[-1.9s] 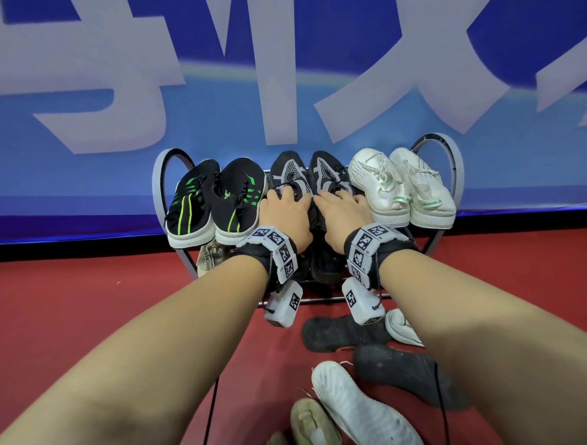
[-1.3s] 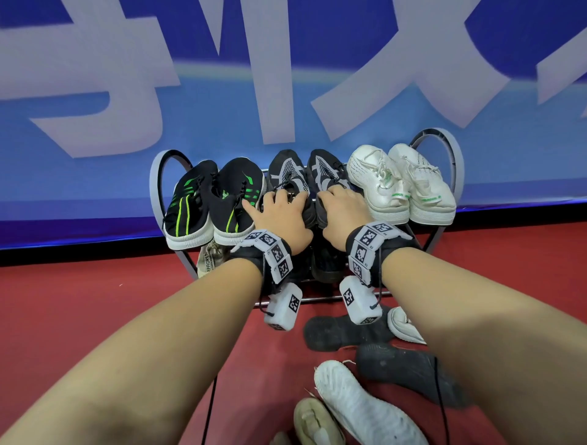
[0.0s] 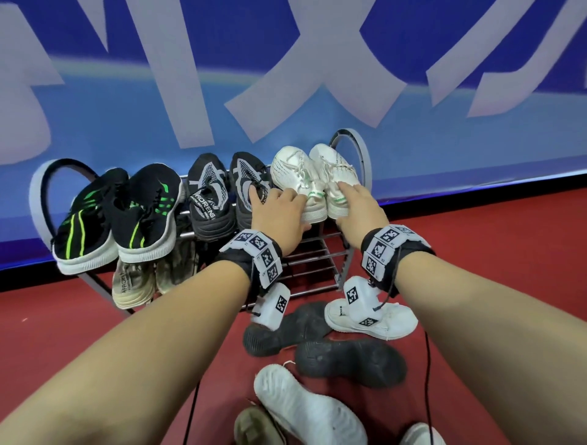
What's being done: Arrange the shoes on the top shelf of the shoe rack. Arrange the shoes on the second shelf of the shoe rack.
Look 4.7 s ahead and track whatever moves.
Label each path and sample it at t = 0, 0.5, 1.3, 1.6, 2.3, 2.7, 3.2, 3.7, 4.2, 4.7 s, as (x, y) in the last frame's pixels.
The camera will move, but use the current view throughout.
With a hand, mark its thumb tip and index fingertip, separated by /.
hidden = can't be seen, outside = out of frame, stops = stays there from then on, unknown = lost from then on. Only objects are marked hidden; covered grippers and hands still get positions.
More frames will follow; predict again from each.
chunky beige sneaker: (176, 264) (176, 264) (176, 264) (176, 264) (165, 270) (174, 265) (212, 290) (196, 313) (159, 297) (172, 279)
left hand: (309, 222)/(302, 201) (291, 233)/(295, 208) (144, 339)/(153, 313) (120, 335)/(131, 309) (123, 321)/(135, 299) (125, 312)/(133, 292) (169, 322)/(162, 270) (160, 374)/(165, 338) (167, 310)/(147, 319) (181, 281)/(165, 294)
right hand: (342, 219)/(340, 184) (317, 208)/(316, 170) (194, 314)/(183, 295) (183, 315)/(180, 288) (167, 293)/(167, 277) (182, 273)/(187, 267) (256, 277)/(251, 264) (228, 261)/(226, 261) (163, 299)/(173, 302) (180, 282)/(175, 266)

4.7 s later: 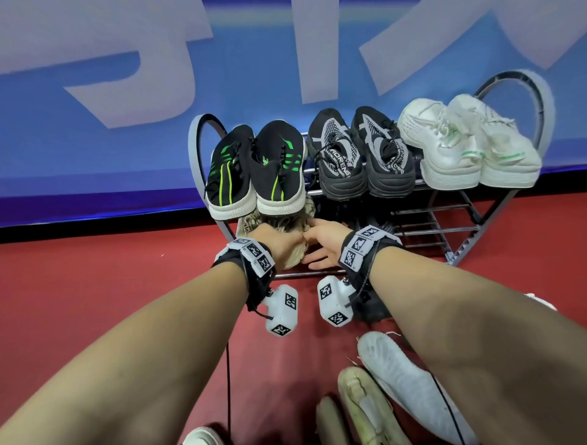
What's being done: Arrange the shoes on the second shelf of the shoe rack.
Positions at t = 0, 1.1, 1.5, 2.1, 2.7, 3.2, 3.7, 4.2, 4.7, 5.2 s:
black sneaker with orange accents: (335, 220) (335, 220) (335, 220) (335, 220) (335, 220) (338, 228) (342, 225) (357, 227) (382, 248) (378, 271)
left hand: (308, 237)/(287, 248) (305, 239)/(282, 226) (259, 255)/(266, 230) (263, 242)/(263, 239) (278, 240)/(277, 234) (328, 263)/(329, 239) (333, 250)/(334, 229) (355, 239)/(353, 224) (354, 291)/(348, 229) (329, 323)/(329, 272)
right hand: (303, 238)/(296, 222) (302, 251)/(298, 238) (286, 245)/(284, 231) (292, 247)/(283, 235) (306, 246)/(291, 239) (373, 251)/(361, 232) (387, 256)/(367, 225) (365, 240)/(358, 228) (440, 256)/(414, 240) (450, 276)/(419, 246)

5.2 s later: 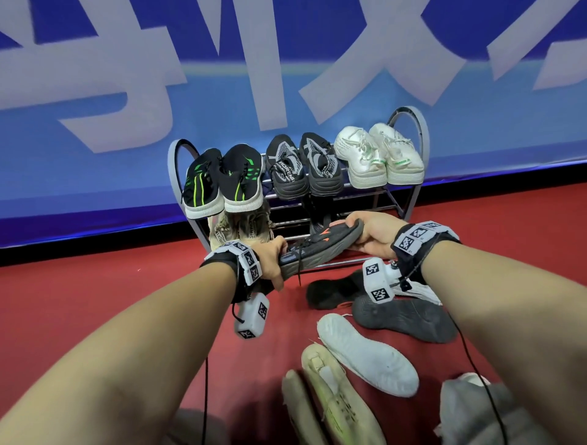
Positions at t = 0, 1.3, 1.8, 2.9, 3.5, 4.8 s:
black sneaker with orange accents: (318, 249) (292, 218) (290, 224) (298, 226) stops
left hand: (283, 291)/(283, 255) (301, 225)/(272, 218) (302, 260)/(281, 232) (307, 244)/(289, 227) (305, 245)/(294, 223) (306, 244)/(288, 223)
right hand: (366, 246)/(345, 227) (316, 240)/(315, 218) (317, 240)/(322, 227) (316, 231)/(322, 227) (328, 224)/(333, 216) (329, 240)/(317, 214)

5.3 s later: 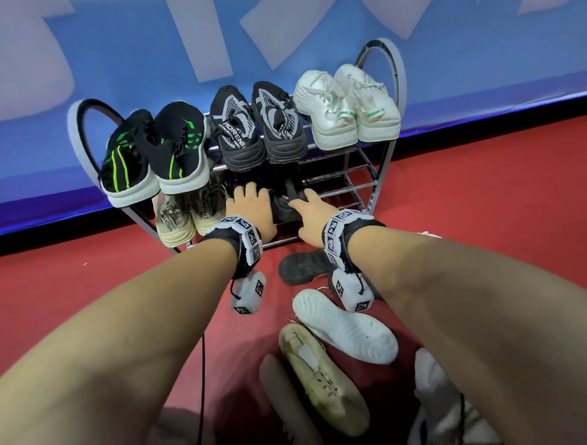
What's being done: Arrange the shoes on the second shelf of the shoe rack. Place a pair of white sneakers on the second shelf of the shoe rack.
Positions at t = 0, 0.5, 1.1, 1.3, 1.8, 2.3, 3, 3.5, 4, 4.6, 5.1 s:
white lace-up sneaker: (345, 328) (345, 328) (345, 328) (345, 328) (335, 327) (336, 326) (305, 279) (300, 271) (277, 264) (289, 328) (293, 322)
white lace-up sneaker: hidden hidden (400, 246) (400, 246) (400, 246) (400, 246) (400, 246) (399, 244) (376, 246) (346, 274) (345, 271)
left hand: (273, 226)/(263, 195) (300, 256)/(299, 218) (303, 309)/(296, 283) (305, 317)/(299, 298) (304, 319)/(298, 299) (297, 337)/(304, 297) (299, 299)/(299, 294) (296, 297)/(295, 287) (280, 297)/(279, 288) (293, 336)/(287, 339) (309, 334)/(297, 325)
right hand: (309, 228)/(293, 205) (341, 239)/(329, 208) (344, 306)/(343, 294) (356, 316)/(354, 309) (364, 325)/(360, 318) (348, 312)/(342, 310) (369, 257)/(367, 253) (368, 245)/(372, 240) (368, 227)/(366, 231) (373, 320)/(369, 306) (352, 314)/(372, 299)

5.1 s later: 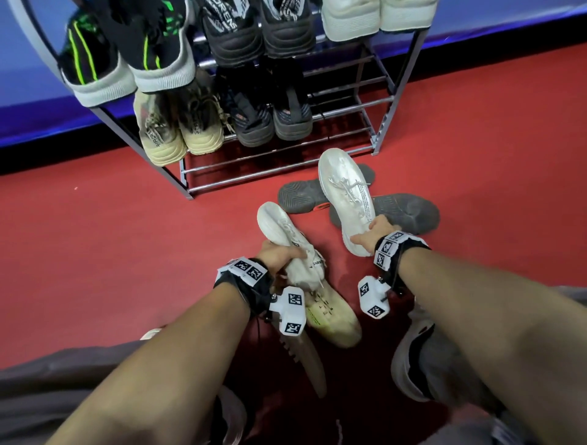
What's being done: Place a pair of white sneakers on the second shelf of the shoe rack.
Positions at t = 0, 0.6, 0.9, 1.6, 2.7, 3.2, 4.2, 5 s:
white lace-up sneaker: (292, 246) (283, 249) (292, 240) (346, 151) (338, 91) (341, 84) stops
white lace-up sneaker: (348, 200) (347, 206) (357, 199) (401, 120) (376, 80) (376, 80) (374, 75) (375, 74)
left hand: (307, 257)/(295, 250) (281, 256)/(277, 256) (280, 232)/(277, 234) (328, 153)/(325, 152) (325, 86)/(318, 76) (353, 139)/(343, 102) (349, 123)/(332, 100) (349, 120)/(330, 89)
right hand: (352, 241)/(374, 228) (371, 224)/(370, 221) (386, 196)/(387, 188) (437, 119)/(438, 111) (401, 83)/(388, 65) (382, 118)/(374, 80) (389, 101)/(377, 81) (390, 99)/(374, 91)

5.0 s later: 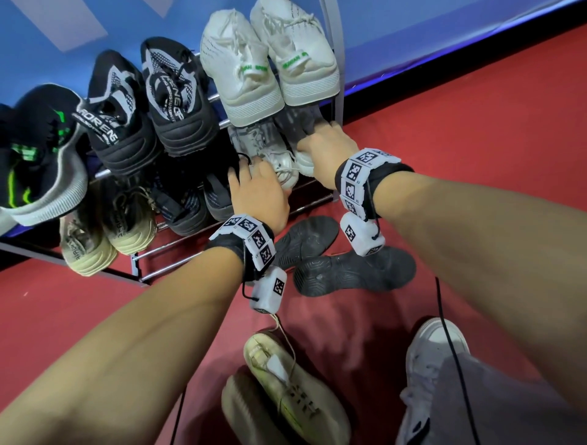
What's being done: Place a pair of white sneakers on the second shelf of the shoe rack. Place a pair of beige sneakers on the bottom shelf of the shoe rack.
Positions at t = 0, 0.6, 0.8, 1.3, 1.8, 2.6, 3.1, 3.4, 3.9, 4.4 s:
beige knit sneaker with lime stripe: (248, 412) (248, 412) (248, 412) (248, 412) (248, 412) (248, 412) (248, 412) (248, 412) outside (257, 362)
left hand: (286, 188)/(259, 161) (278, 185)/(259, 166) (281, 184)/(260, 165) (282, 187)/(263, 162) (280, 207)/(264, 163) (266, 264)/(254, 220) (216, 343)/(215, 312) (218, 405)/(235, 371) (241, 417)/(261, 396) (205, 388)/(206, 375)
right hand: (323, 162)/(306, 155) (311, 160)/(304, 149) (314, 165)/(305, 152) (318, 171)/(303, 150) (321, 179)/(303, 155) (298, 241)/(274, 203) (259, 322)/(242, 287) (271, 353)/(252, 321) (280, 350)/(278, 324) (316, 323)/(312, 296)

